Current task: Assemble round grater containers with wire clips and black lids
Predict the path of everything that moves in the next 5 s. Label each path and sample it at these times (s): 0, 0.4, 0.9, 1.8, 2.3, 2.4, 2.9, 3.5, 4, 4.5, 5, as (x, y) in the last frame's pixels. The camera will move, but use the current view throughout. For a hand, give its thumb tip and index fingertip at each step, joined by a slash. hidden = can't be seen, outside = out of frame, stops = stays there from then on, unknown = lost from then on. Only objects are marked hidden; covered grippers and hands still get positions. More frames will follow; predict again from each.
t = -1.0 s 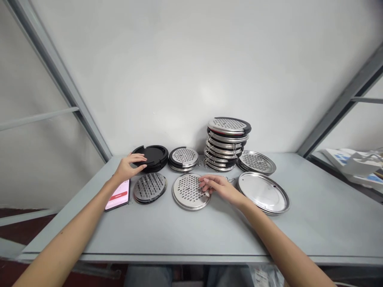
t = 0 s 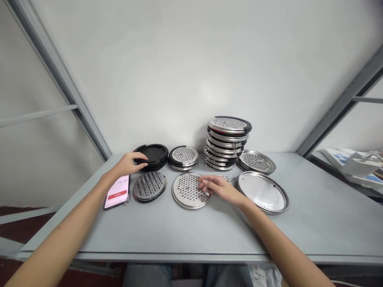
perforated steel cover: (191, 190) (191, 190) (191, 190) (192, 189) (191, 186) (191, 185) (192, 184) stops
left hand: (148, 164)/(148, 161) (153, 162)/(153, 159) (160, 160)/(162, 155) (192, 213)/(192, 178) (193, 206)/(193, 179) (194, 207)/(193, 178) (194, 202)/(193, 179) (193, 201)/(192, 178) (192, 194)/(193, 180) (194, 194)/(194, 179) (195, 199)/(195, 184)
right hand: (203, 180)/(198, 183) (203, 181)/(198, 183) (203, 179)/(198, 181) (202, 185)/(199, 181) (199, 205)/(191, 182) (198, 201)/(192, 181) (199, 200)/(194, 184) (198, 198)/(192, 185) (202, 194)/(196, 180) (200, 193)/(194, 183) (200, 197)/(192, 188)

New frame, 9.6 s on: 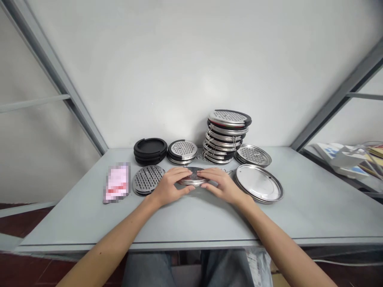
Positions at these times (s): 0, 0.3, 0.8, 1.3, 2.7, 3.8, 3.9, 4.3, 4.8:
shiny round metal base tray: (193, 179) (192, 180) (192, 180) (193, 180) (193, 177) (189, 173) stops
left hand: (193, 188)/(194, 174) (193, 189)/(195, 177) (191, 187)/(195, 177) (188, 185)/(192, 172) (188, 179)/(189, 165) (193, 182)/(177, 156) stops
right hand: (202, 185)/(196, 176) (201, 187)/(195, 177) (200, 187)/(196, 175) (202, 187)/(200, 175) (202, 182)/(199, 176) (198, 191)/(193, 170) (198, 193)/(192, 171) (199, 188)/(191, 170) (200, 186)/(191, 171)

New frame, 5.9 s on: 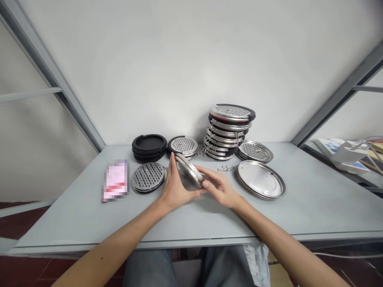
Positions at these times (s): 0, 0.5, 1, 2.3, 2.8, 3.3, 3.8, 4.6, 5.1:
perforated steel cover: (190, 170) (187, 166) (194, 163) (207, 157) (203, 163) (286, 162) (260, 147) (255, 149) (254, 149)
shiny round metal base tray: (188, 173) (185, 168) (186, 172) (206, 181) stops
left hand: (203, 191)/(172, 152) (194, 175)/(171, 150) (193, 175)/(175, 149) (197, 193)/(183, 156) (192, 178)/(180, 153) (189, 178)/(192, 170) (185, 175)/(187, 178) (185, 174)/(188, 173) (189, 178)/(191, 173)
right hand: (203, 184)/(194, 166) (201, 187)/(192, 169) (209, 171)/(202, 161) (229, 153)/(219, 153) (224, 156)/(217, 152) (304, 155)/(303, 153) (278, 149)/(277, 150) (274, 152)/(272, 153) (270, 152)/(270, 150)

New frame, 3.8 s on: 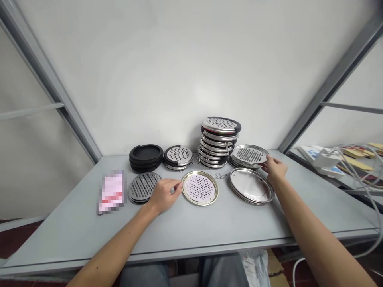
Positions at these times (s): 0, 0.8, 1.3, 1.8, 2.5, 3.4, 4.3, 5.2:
shiny round metal base tray: (200, 188) (200, 188) (200, 188) (200, 188) (199, 187) (192, 188) (196, 190) (194, 193)
pale perforated insert disc: (199, 188) (199, 188) (199, 188) (199, 188) (199, 187) (191, 188) (196, 190) (194, 193)
left hand: (181, 184)/(183, 187) (180, 183)/(183, 182) (184, 187)/(187, 181) (186, 191)/(188, 180) (188, 197)/(190, 196) (187, 197)/(178, 165) (186, 198)/(190, 179) (188, 202)/(190, 180)
right hand: (265, 157)/(265, 158) (263, 160)/(261, 161) (259, 160)/(259, 158) (264, 159)/(262, 160) (210, 174)/(204, 172) (199, 174)/(195, 174) (205, 174)/(198, 174) (203, 181)/(197, 180)

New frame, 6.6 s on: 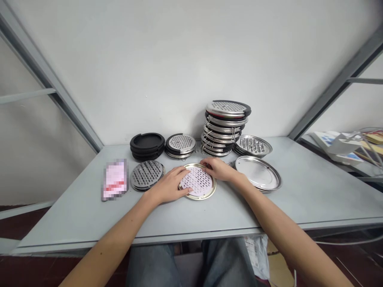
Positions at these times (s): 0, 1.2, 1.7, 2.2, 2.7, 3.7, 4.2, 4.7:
pale perforated insert disc: (196, 181) (197, 182) (196, 182) (197, 182) (198, 179) (188, 169) (180, 168) (151, 169)
left hand: (191, 190)/(192, 171) (192, 190)/(192, 165) (192, 191)/(192, 168) (192, 191)/(192, 168) (192, 192)/(192, 168) (194, 187)/(184, 152) (185, 184)/(176, 151) (159, 177)/(145, 155)
right hand: (204, 169)/(201, 169) (205, 169)/(201, 169) (207, 166)/(203, 167) (205, 171)/(202, 172) (205, 167)/(203, 169) (200, 162)/(196, 153) (201, 160)/(195, 156) (198, 163)/(193, 162)

